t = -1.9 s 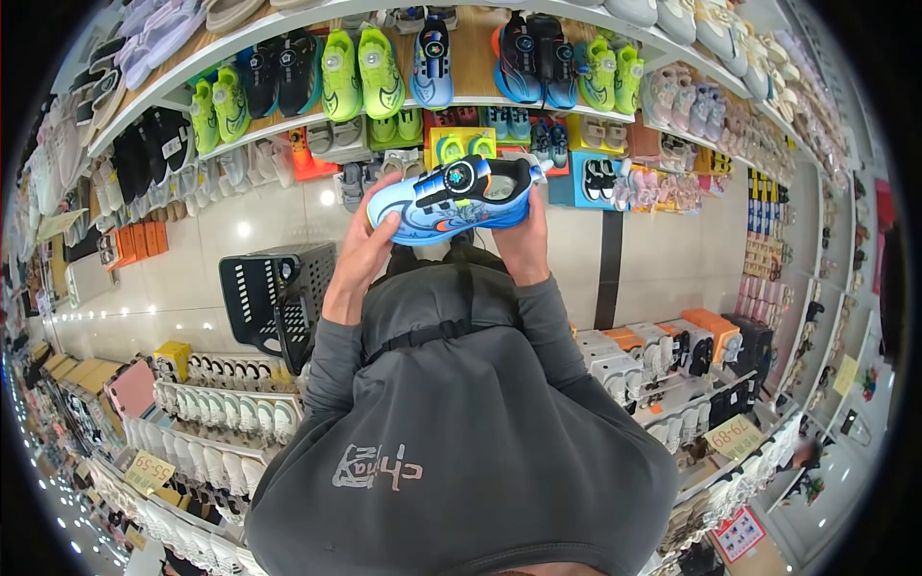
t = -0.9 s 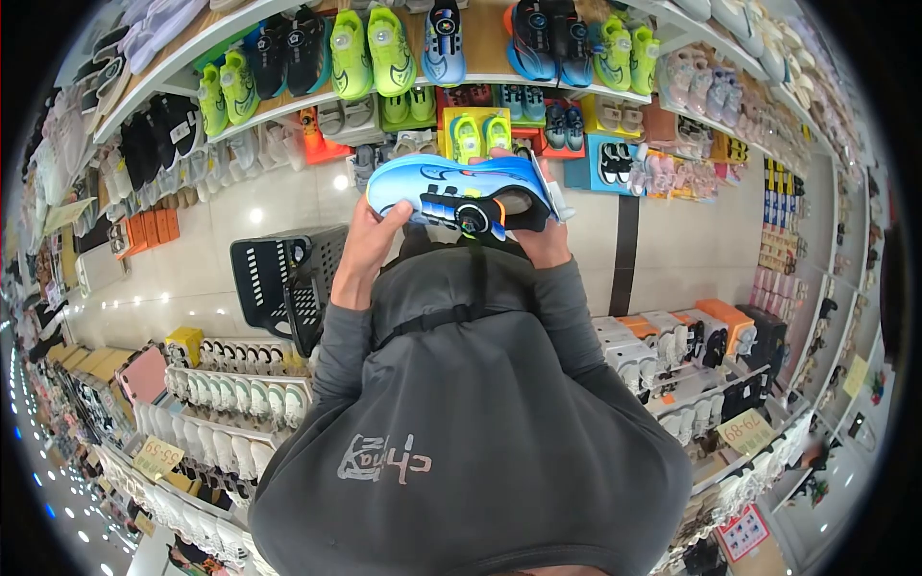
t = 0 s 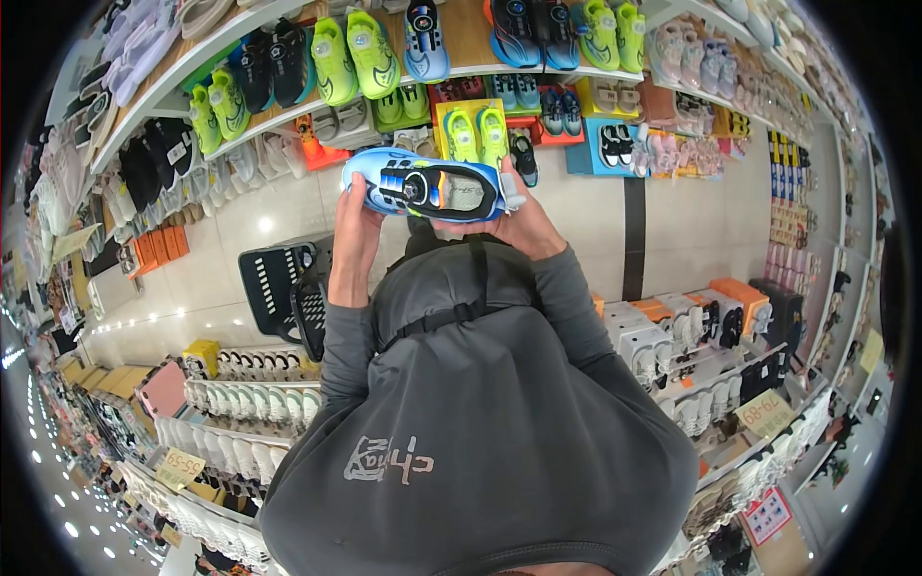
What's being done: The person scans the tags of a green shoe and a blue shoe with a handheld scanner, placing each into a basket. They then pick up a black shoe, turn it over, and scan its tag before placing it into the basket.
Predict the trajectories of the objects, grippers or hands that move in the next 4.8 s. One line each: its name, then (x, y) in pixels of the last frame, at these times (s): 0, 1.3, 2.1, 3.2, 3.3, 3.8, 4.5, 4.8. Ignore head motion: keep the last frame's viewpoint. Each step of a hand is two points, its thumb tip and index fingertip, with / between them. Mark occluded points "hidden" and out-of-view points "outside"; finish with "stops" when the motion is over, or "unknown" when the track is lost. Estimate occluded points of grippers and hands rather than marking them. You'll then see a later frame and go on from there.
light blue sneaker with dial: (428, 186) (420, 179) (452, 147) (455, 156) (455, 155) (457, 154) (450, 159) (446, 164)
left hand: (354, 173)/(383, 160) (363, 146)/(387, 142) (440, 202)/(418, 150) (431, 173)/(425, 143) (431, 170)/(421, 142) (428, 167)/(419, 140) (425, 176)/(420, 159) (426, 173)/(422, 161)
right hand: (508, 154)/(451, 168) (467, 166)/(435, 175) (487, 147)/(450, 145) (477, 160)/(444, 154) (477, 160)/(445, 153) (478, 157)/(446, 152) (472, 163)/(441, 162) (471, 164)/(438, 163)

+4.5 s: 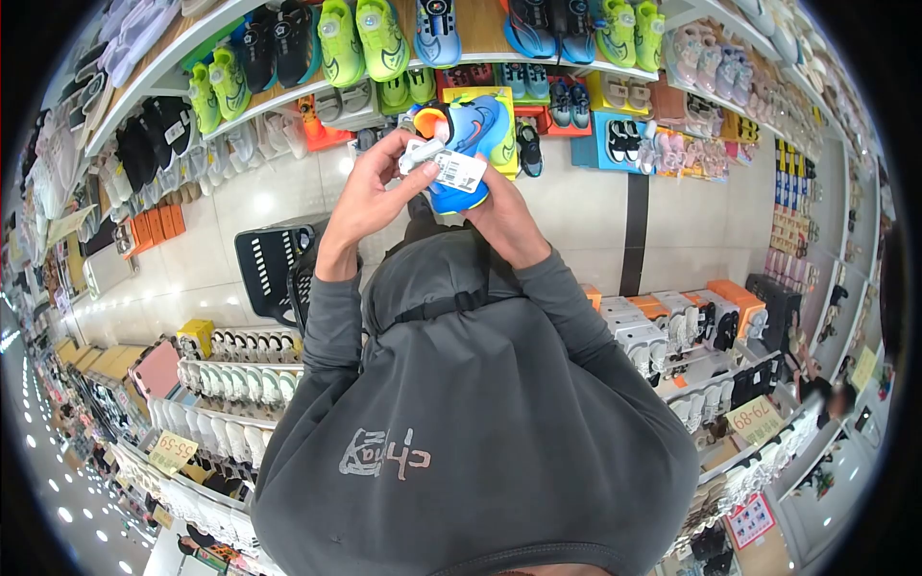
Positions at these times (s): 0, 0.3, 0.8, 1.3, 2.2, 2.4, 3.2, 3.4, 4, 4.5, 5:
light blue sneaker with dial: (461, 151) (457, 156) (455, 155) (459, 165) (455, 165) (455, 162) (494, 132) (502, 103) (562, 53) (560, 45) (548, 73)
black handheld barcode scanner: hidden hidden hidden hidden hidden hidden (587, 7) (587, 7) (587, 7) (586, 4) (609, 23)
left hand: (434, 168)/(430, 150) (436, 165)/(432, 152) (439, 162)/(433, 152) (422, 161)/(422, 149) (379, 181)/(387, 163) (375, 178)/(384, 160) (453, 143)/(460, 145) (465, 109)/(474, 105) (546, 39)/(546, 37) (543, 33)/(542, 30) (531, 64)/(532, 59)
right hand: (483, 156)/(451, 153) (482, 157)/(447, 154) (479, 159)/(444, 158) (526, 137)/(476, 130) (537, 140)/(492, 126) (536, 140)/(493, 125) (548, 115)/(506, 122) (550, 104)/(517, 104) (564, 32)/(571, 29) (560, 16)/(580, 4) (588, 46)/(614, 34)

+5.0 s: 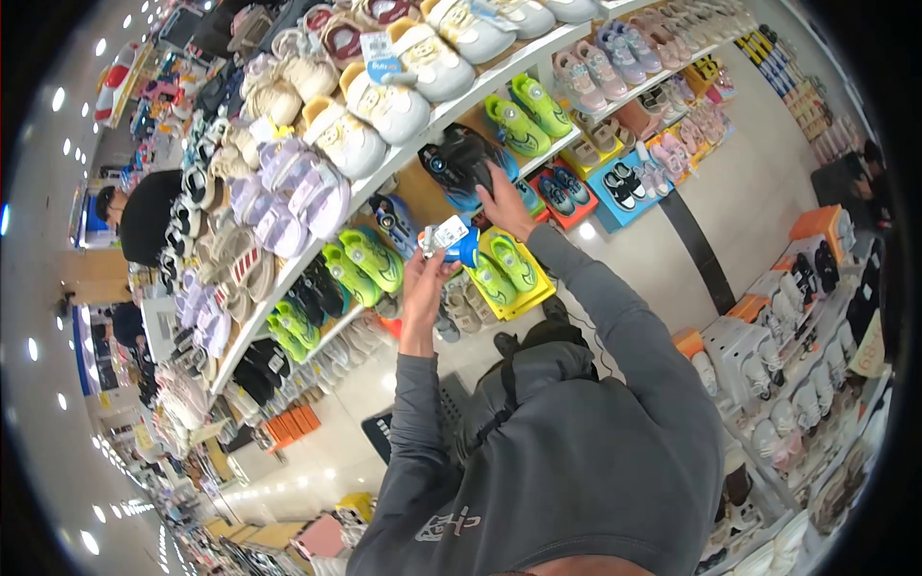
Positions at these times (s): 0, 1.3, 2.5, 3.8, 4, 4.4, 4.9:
light blue sneaker with dial: (458, 245) (423, 363) (422, 364) (427, 352) (434, 346) (436, 331) (446, 301)
black handheld barcode scanner: (470, 163) (464, 371) (466, 368) (482, 354) (476, 356) (477, 317) (472, 176)
left hand: (441, 251)/(442, 243) (418, 363)/(416, 353) (416, 362)/(417, 353) (416, 357)/(418, 343) (422, 354)/(423, 340) (420, 336)/(422, 326) (426, 307)/(427, 300)
right hand: (480, 188)/(488, 159) (488, 385)/(480, 363) (480, 385)/(475, 364) (496, 375)/(488, 351) (489, 377)/(488, 355) (485, 347)/(489, 315) (474, 211)/(484, 193)

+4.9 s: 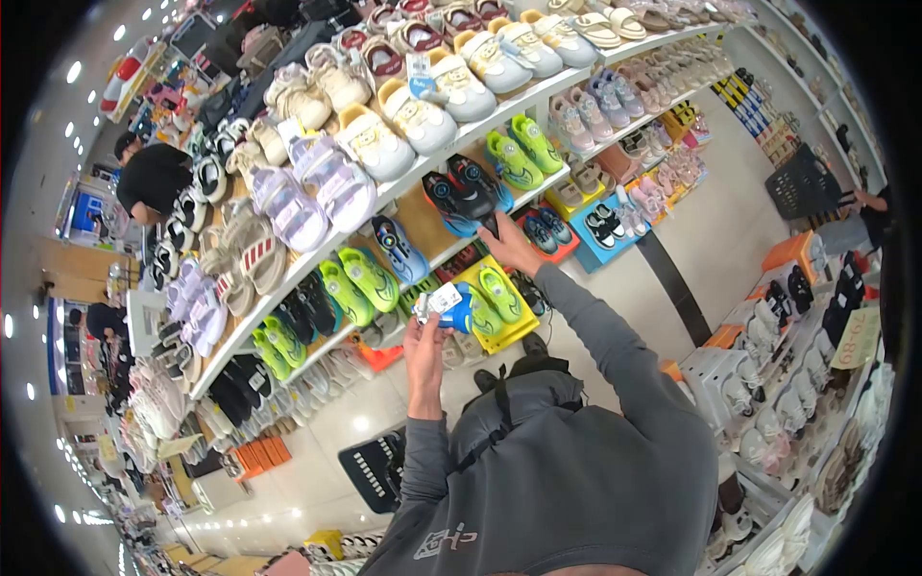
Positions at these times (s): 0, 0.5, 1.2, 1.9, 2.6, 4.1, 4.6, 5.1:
light blue sneaker with dial: (451, 310) (454, 300) (451, 262) (469, 275) (456, 319) (448, 337) stops
black handheld barcode scanner: (475, 200) (455, 177) stops
left hand: (432, 314)/(432, 309) (433, 306)/(433, 300) (432, 267)/(432, 263) (462, 290)/(454, 278) (464, 357)/(447, 340) (434, 373)/(407, 348) (422, 361)/(399, 342) (417, 356)/(401, 342)
right hand: (479, 229)/(487, 215) (447, 175)/(459, 158) (458, 190)/(465, 169) (483, 250)/(466, 263) (468, 315)/(472, 297) (492, 293)/(470, 309) stops

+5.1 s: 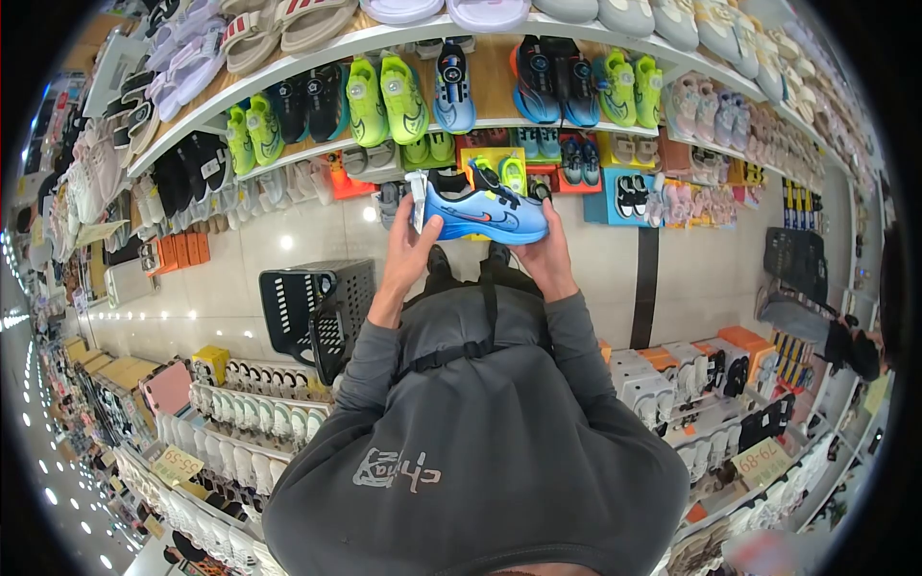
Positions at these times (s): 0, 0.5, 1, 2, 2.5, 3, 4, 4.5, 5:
light blue sneaker with dial: (480, 207) (477, 205) (494, 198) (531, 161) (521, 138) (507, 95) (498, 93) (492, 89) (492, 89)
black handheld barcode scanner: (556, 55) (556, 55) (556, 55) (556, 55) (556, 55) (556, 55) (556, 55) (556, 55) (562, 80)
left hand: (441, 217)/(424, 189) (433, 201)/(425, 173) (427, 170)/(445, 158) (538, 148)/(525, 134) (533, 122)/(517, 108) (516, 77)/(501, 61) (508, 74)/(496, 58) (499, 103)/(483, 70) (456, 270)/(452, 262)
right hand: (548, 201)/(518, 198) (542, 208)/(515, 198) (556, 213)/(526, 204) (552, 196)/(544, 176) (535, 171)/(527, 166) (516, 124)/(510, 130) (497, 120)/(494, 120) (510, 129)/(515, 132) (576, 98)/(592, 91)

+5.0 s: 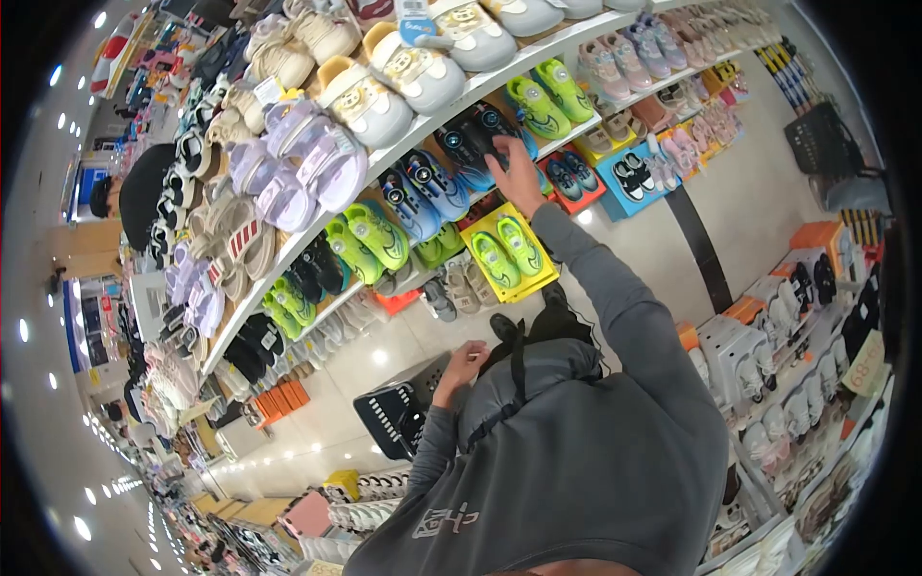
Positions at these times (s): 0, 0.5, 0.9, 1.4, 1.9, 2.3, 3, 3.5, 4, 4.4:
black handheld barcode scanner: (483, 137) (480, 129) (493, 129) (513, 218) (504, 293) (481, 350) (439, 384) (421, 383) (406, 362) (376, 332)
dark plastic shopping basket: (402, 412) (402, 412) (402, 412) (402, 412) (402, 412) (395, 426) (360, 435) (352, 433) (352, 427) (341, 420)
left hand: (486, 350)/(483, 343) (482, 366)/(479, 360) (486, 372)/(481, 367) (477, 399)/(469, 396) (417, 447)/(394, 452) (410, 447)/(407, 447) (369, 461)/(362, 460) (353, 463)/(352, 463) (348, 455)/(352, 459) (329, 437)/(336, 445)
right hand: (488, 159)/(497, 141) (472, 151)/(480, 125) (489, 158)/(496, 132) (504, 255)/(507, 252) (494, 330)/(498, 316) (468, 392)/(477, 378) (424, 428)/(430, 410) (407, 428)/(413, 410) (390, 401)/(399, 383) (360, 360)/(365, 345)

